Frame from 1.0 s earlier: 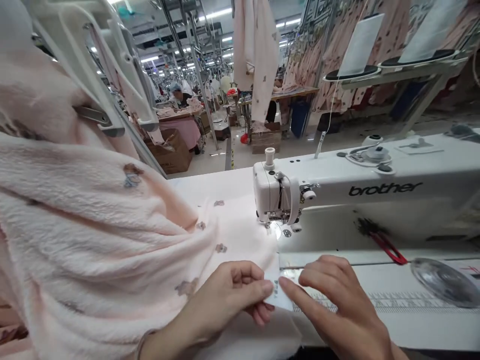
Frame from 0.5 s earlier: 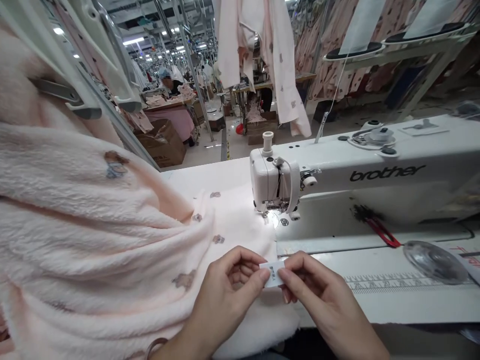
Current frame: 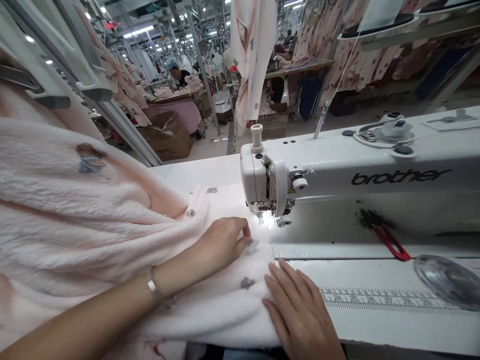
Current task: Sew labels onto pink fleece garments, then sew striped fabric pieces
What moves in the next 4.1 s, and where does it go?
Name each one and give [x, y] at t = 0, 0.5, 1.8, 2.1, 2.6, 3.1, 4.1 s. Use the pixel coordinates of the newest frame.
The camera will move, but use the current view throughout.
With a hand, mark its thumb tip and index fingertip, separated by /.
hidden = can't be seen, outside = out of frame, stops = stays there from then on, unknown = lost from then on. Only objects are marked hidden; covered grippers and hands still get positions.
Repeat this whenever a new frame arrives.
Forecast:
pink fleece garment: [127, 235] [148, 228] [161, 226] [158, 221] [156, 220] [159, 219] [160, 217]
small white label: [252, 243] [259, 243] [259, 242] [261, 244] [261, 245] [261, 244] [255, 224]
left hand: [246, 238]/[246, 240] [258, 235]/[255, 241] [248, 249]/[257, 239] [244, 266]/[265, 250] [242, 266]/[264, 250] [240, 266]/[265, 251] [240, 244]/[258, 230]
right hand: [269, 298]/[263, 279] [268, 265]/[271, 255] [269, 266]/[268, 247] [269, 266]/[267, 247] [269, 267]/[268, 246] [267, 267]/[268, 244] [261, 239]/[261, 224]

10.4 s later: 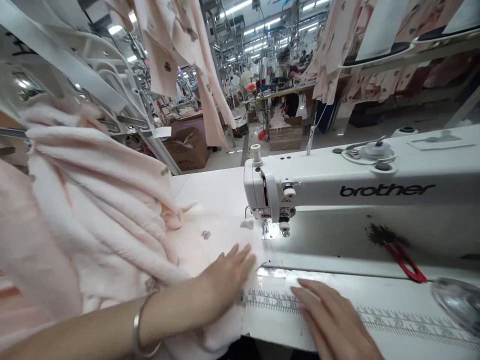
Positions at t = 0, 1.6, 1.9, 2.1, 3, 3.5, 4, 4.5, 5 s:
pink fleece garment: [127, 225] [139, 215] [139, 215] [139, 215] [139, 215] [158, 224] [166, 221] [172, 222] [173, 220]
small white label: [162, 132] [154, 133] [247, 246] [252, 268] [259, 272] [258, 242] [262, 246] [265, 251] [264, 251]
left hand: [233, 256]/[243, 247] [164, 141]/[162, 140] [247, 249]/[242, 253] [253, 272]/[248, 279] [262, 270]/[255, 271] [253, 238]/[251, 241] [265, 242]/[260, 247] [265, 247]/[260, 250] [266, 247]/[260, 250]

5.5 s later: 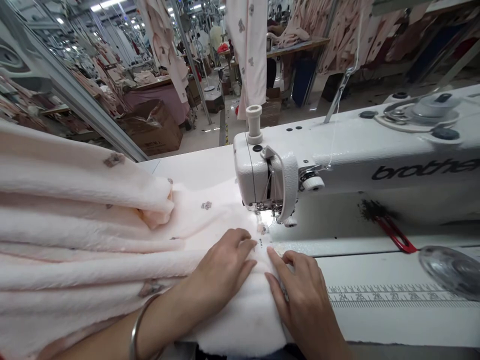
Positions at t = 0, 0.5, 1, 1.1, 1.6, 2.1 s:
pink fleece garment: [127, 240] [125, 242] [128, 239] [128, 238] [127, 230] [131, 228]
small white label: [259, 243] [262, 246] [262, 246] [262, 243] [255, 225] [255, 223]
left hand: [253, 260]/[258, 244] [257, 289]/[267, 255] [256, 288]/[267, 253] [255, 285]/[265, 251] [247, 262]/[256, 232] [247, 258]/[258, 231]
right hand: [273, 273]/[271, 250] [273, 274]/[271, 251] [270, 270]/[269, 247] [269, 268]/[268, 244] [260, 246]/[261, 226] [262, 245]/[261, 225]

